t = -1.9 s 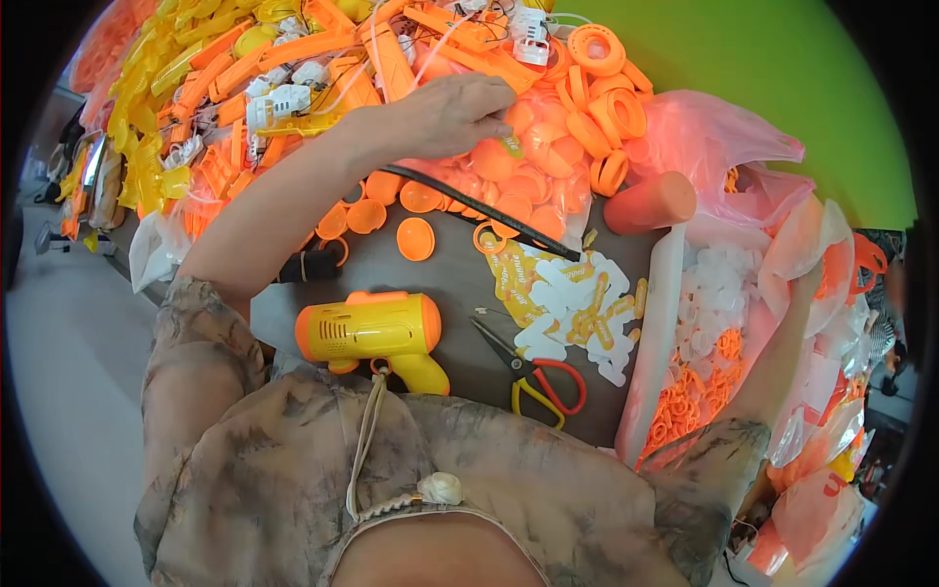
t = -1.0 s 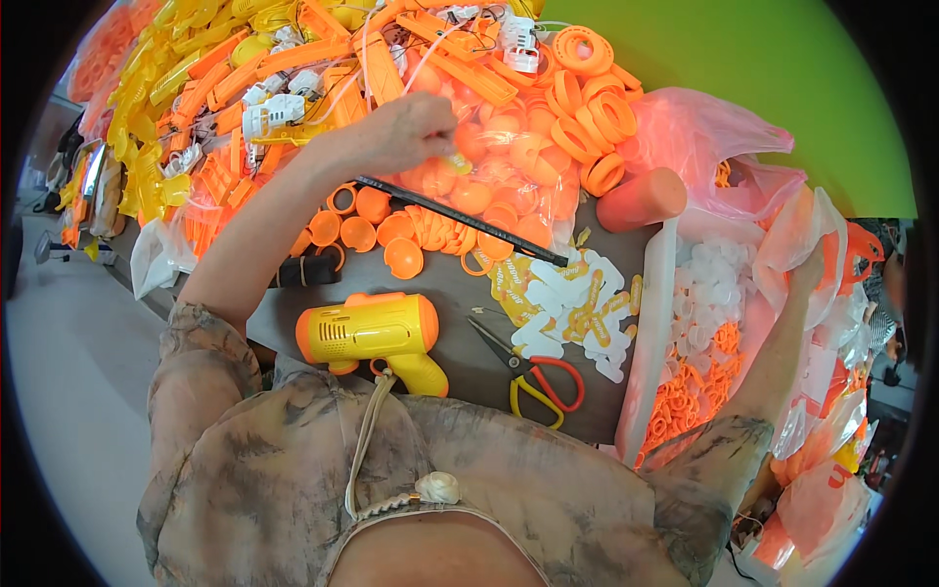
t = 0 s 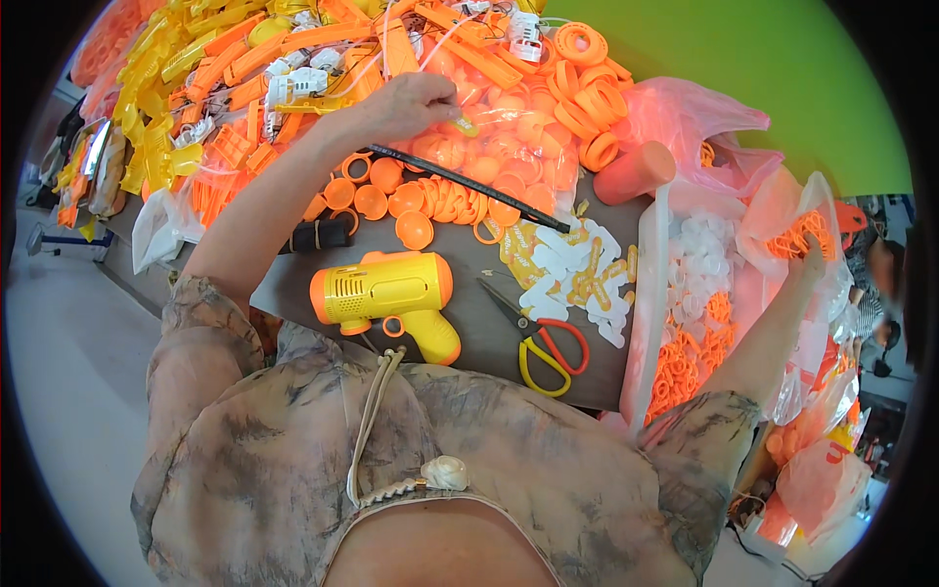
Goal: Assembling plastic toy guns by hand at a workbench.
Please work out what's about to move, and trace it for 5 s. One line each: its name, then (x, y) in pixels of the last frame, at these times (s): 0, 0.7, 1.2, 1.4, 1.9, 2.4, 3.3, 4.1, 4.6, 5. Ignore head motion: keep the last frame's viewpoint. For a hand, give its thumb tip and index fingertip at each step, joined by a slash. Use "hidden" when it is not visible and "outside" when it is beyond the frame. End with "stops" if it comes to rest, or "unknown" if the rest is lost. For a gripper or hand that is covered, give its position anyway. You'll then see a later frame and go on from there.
yellow Bubble sticker: (465, 126) (394, 140) (435, 93) (463, 86) (479, 69) (483, 65) (361, 349) (380, 336) (391, 329) (359, 281)
bunch of orange oval frames: (801, 236) (493, 62) (413, 116) (388, 137) stops
single orange oval frame: hidden hidden hidden hidden hidden hidden (548, 255) (406, 290) (407, 280) (404, 291)
left hand: (448, 117)/(440, 113) (378, 134)/(384, 145) (406, 84)/(428, 87) (439, 80)/(461, 83) (447, 63)/(460, 66) (463, 63)/(473, 67) (340, 342)/(327, 330) (376, 330)/(359, 317) (378, 332)/(364, 319) (339, 286)/(336, 287)
right hand: (808, 232)/(816, 227) (538, 72)/(554, 42) (481, 77)/(483, 49) (471, 80)/(474, 57) (479, 45)/(488, 27) (469, 36)/(480, 32) (557, 272)/(558, 255) (424, 283)/(430, 283) (422, 272)/(431, 270) (427, 280)/(429, 257)

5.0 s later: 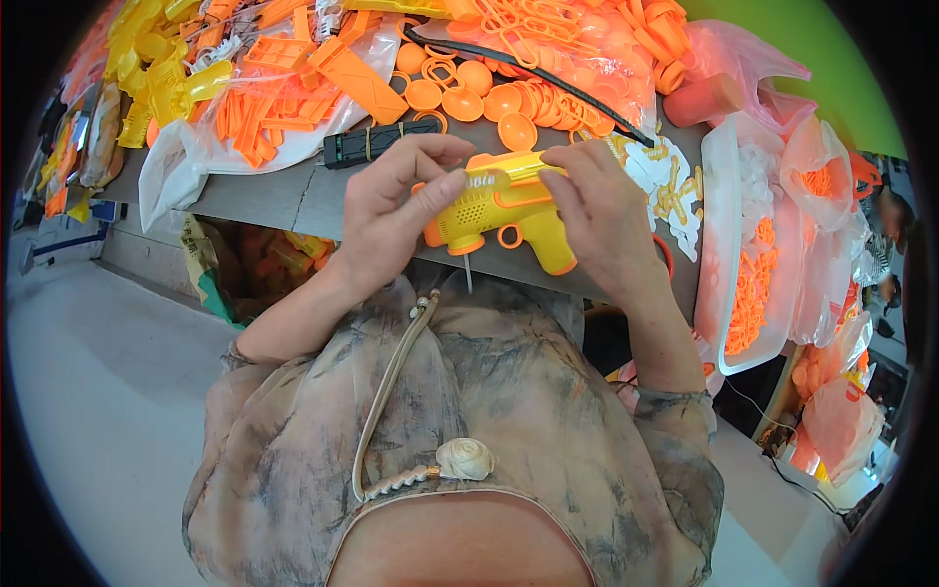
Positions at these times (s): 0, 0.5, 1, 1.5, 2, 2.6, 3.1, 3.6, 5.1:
assembled yellow and orange toy gun: (499, 197) (499, 197) (510, 191) (506, 193) (506, 192) (511, 195) (524, 198) (331, 273) hidden
yellow Bubble sticker: (481, 179) (509, 188) (571, 181) (529, 190) (523, 197) (522, 199) (542, 210) hidden hidden
single orange oval frame: (522, 194) (523, 191) (524, 189) (526, 193) (524, 198) (522, 202) (540, 211) hidden hidden
left hand: (458, 185)/(447, 189) (484, 183)/(477, 195) (475, 235)/(498, 198) (471, 239)/(499, 202) (468, 235)/(508, 199) (467, 240)/(510, 204) (483, 247)/(510, 167) (350, 317)/(346, 247) (487, 166)/(522, 143)
right hand: (550, 181)/(551, 157) (527, 203)/(535, 179) (588, 191)/(597, 163) (555, 198)/(559, 151) (543, 209)/(557, 164) (546, 191)/(539, 169) (570, 211)/(563, 147) (373, 288)/(355, 217) (556, 225)/(570, 193)

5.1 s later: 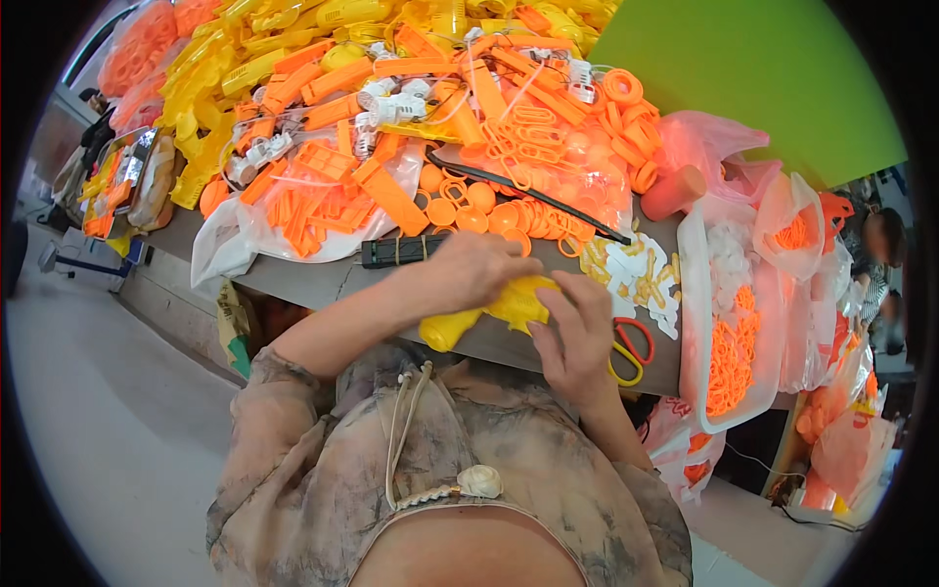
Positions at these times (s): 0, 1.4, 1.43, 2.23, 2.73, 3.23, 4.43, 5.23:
yellow gun shell half: (496, 305) (513, 288) stops
white motor unit with tube and wires: hidden (449, 20) (460, 15) outside outside outside outside outside
orange wired battery holder: hidden hidden hidden hidden (516, 56) (475, 63) (516, 111) (506, 112)
left hand: (495, 273)/(522, 255) (467, 33)/(453, 17) (482, 29)/(466, 13) outside outside outside outside outside
right hand: (546, 320)/(555, 294) (564, 195)/(574, 165) (567, 170)/(580, 136) (548, 0)/outside (538, 68)/(541, 61) (605, 17)/(594, 18) outside (510, 19)/(498, 14)

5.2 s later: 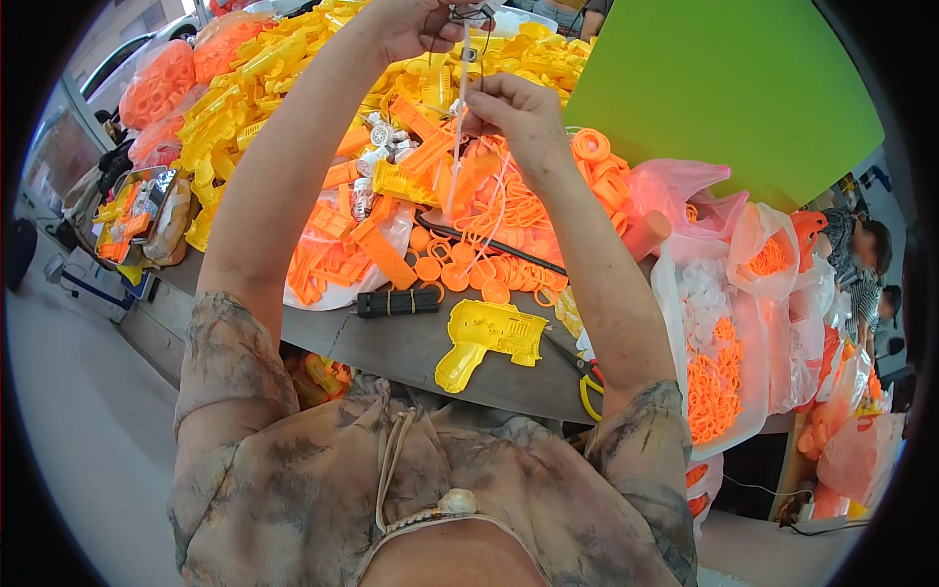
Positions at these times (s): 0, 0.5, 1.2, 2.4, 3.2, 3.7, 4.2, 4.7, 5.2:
white motor unit with tube and wires: (469, 7) (450, 13) (420, 37) (191, 202) hidden hidden hidden hidden hidden
orange wired battery holder: (469, 179) (481, 168) (466, 137) (209, 192) (96, 205) hidden hidden hidden hidden
orange wired battery holder: hidden hidden hidden hidden hidden hidden (513, 136) (513, 136) (490, 125)
left hand: outside outside (409, 19)/(433, 29) (180, 206)/(204, 199) (112, 214)/(99, 199) (143, 189)/(137, 175) (432, 328)/(434, 301) (403, 329)/(403, 318) (413, 325)/(412, 315)
right hand: (468, 98)/(460, 94) (483, 105)/(480, 109) (503, 143)/(512, 79) (537, 281)/(522, 257) (598, 325)/(595, 310) (569, 304)/(567, 288) (605, 206)/(608, 194) (533, 155)/(537, 141) (511, 152)/(520, 138)

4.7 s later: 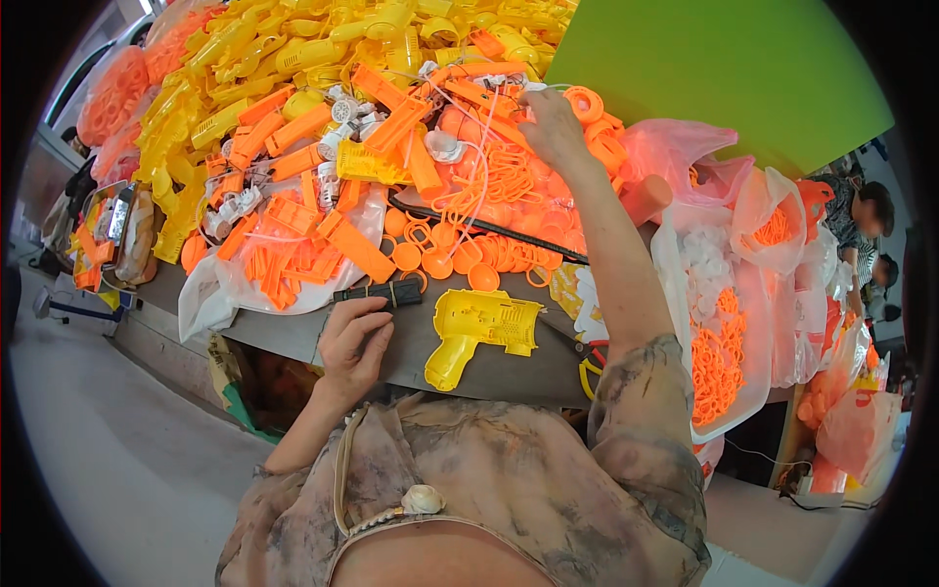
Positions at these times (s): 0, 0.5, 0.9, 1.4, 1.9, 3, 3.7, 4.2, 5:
white motor unit with tube and wires: (531, 94) (535, 95) (515, 90) (474, 132) (421, 139) (467, 77) (475, 41) (489, 135) (506, 284)
orange wired battery holder: (484, 98) (467, 91) outside (423, 46) (487, 107) hidden hidden hidden (501, 238)
left hand: (386, 328)/(385, 317) (396, 324)/(394, 314) (378, 287)/(381, 272) (461, 162)/(456, 146) (432, 145)/(425, 131) (487, 106)/(472, 80) (478, 80)/(471, 47) outside (489, 308)/(502, 272)
right hand: (519, 118)/(523, 102) (494, 115)/(503, 100) (547, 8)/(534, 20) (528, 46)/(505, 61) (553, 120)/(534, 122) (535, 108)/(517, 93) (525, 70)/(518, 66) outside (509, 324)/(510, 322)

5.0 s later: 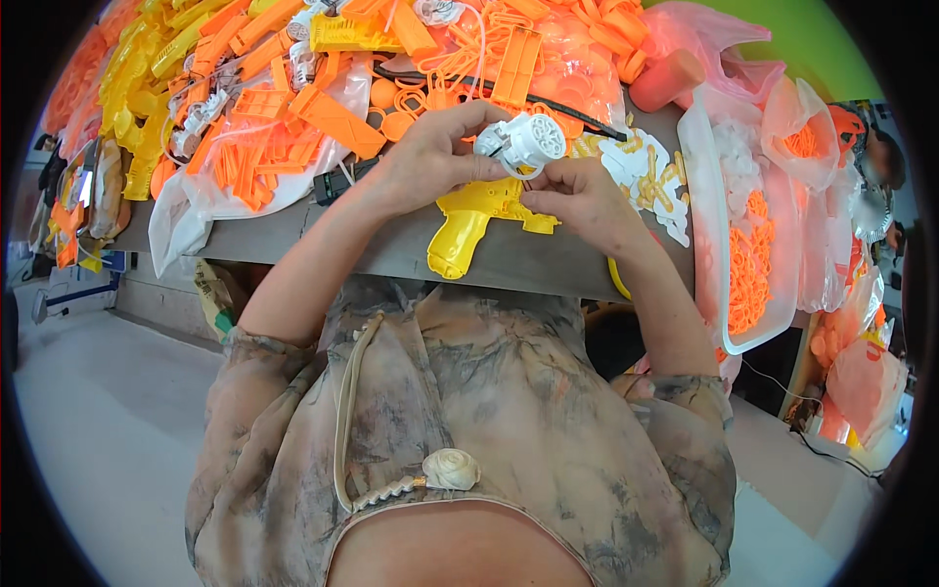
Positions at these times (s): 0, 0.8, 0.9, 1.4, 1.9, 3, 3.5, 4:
yellow gun shell half: (481, 208) (498, 233) (497, 232) (497, 232) (495, 232) (469, 180) stops
white motor unit with tube and wires: (521, 144) (515, 160) (514, 159) (513, 160) (513, 163) (499, 152) (532, 140) (541, 146)
left hand: (502, 174)/(514, 134) (513, 193)/(504, 165) (511, 191)/(504, 165) (510, 191)/(502, 165) (510, 193)/(504, 163) (481, 178)/(480, 142) (522, 297)/(542, 259) (495, 93)/(527, 84)
right hand: (525, 197)/(525, 196) (533, 201)/(536, 209) (533, 202)/(536, 211) (526, 203)/(540, 208) (523, 204)/(538, 207) (506, 213)/(507, 179) (558, 147)/(557, 122) (574, 151)/(562, 125)

